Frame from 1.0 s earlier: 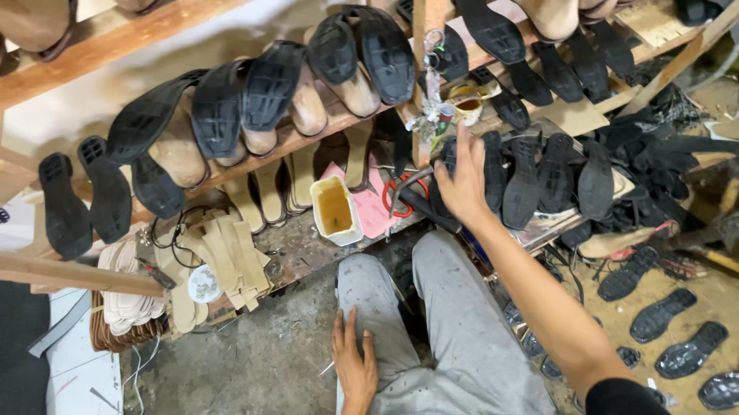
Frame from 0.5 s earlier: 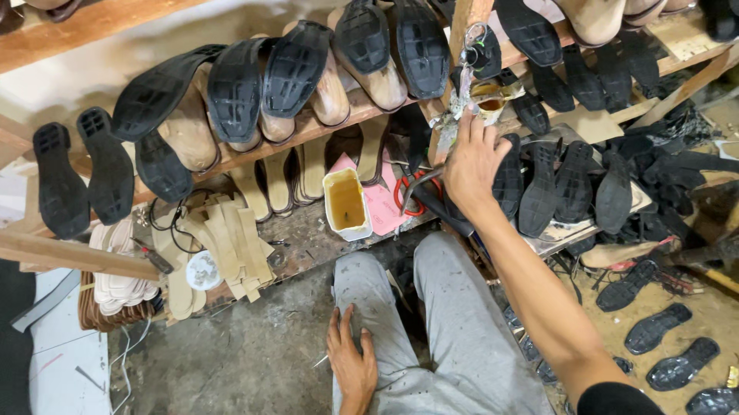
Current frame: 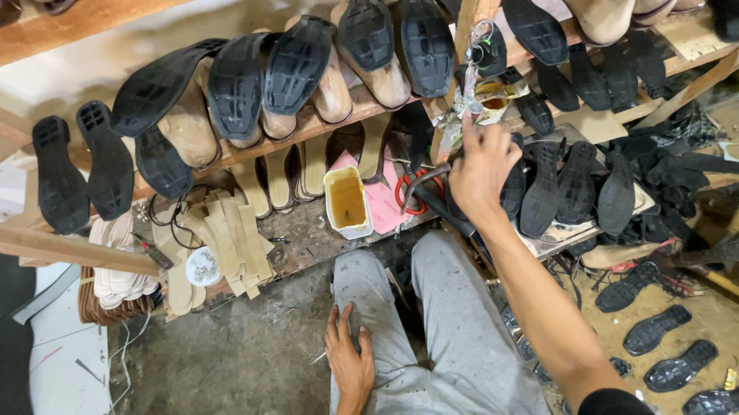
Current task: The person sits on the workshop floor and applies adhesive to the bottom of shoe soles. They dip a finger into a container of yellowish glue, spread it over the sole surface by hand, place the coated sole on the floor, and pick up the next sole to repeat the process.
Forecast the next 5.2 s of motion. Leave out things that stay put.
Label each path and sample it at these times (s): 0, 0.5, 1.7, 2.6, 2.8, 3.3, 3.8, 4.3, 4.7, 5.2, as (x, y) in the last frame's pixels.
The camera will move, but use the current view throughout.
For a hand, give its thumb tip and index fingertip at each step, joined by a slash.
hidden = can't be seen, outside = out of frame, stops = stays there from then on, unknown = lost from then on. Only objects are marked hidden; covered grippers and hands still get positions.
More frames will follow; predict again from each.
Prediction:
left hand: (362, 329)/(348, 305) (365, 330)/(349, 304) (417, 258)/(401, 223) (420, 252)/(399, 218) (420, 252)/(401, 219) (417, 252)/(403, 221) (413, 252)/(404, 222) (409, 252)/(401, 222) (487, 338)/(464, 268) outside/(511, 308)
right hand: (460, 161)/(465, 112) (476, 128)/(472, 104) (457, 168)/(470, 118) (471, 162)/(465, 118) (480, 139)/(501, 85) (463, 139)/(497, 78) (448, 160)/(482, 106) (448, 175)/(434, 147) (501, 228)/(475, 174) (566, 307)/(528, 211)

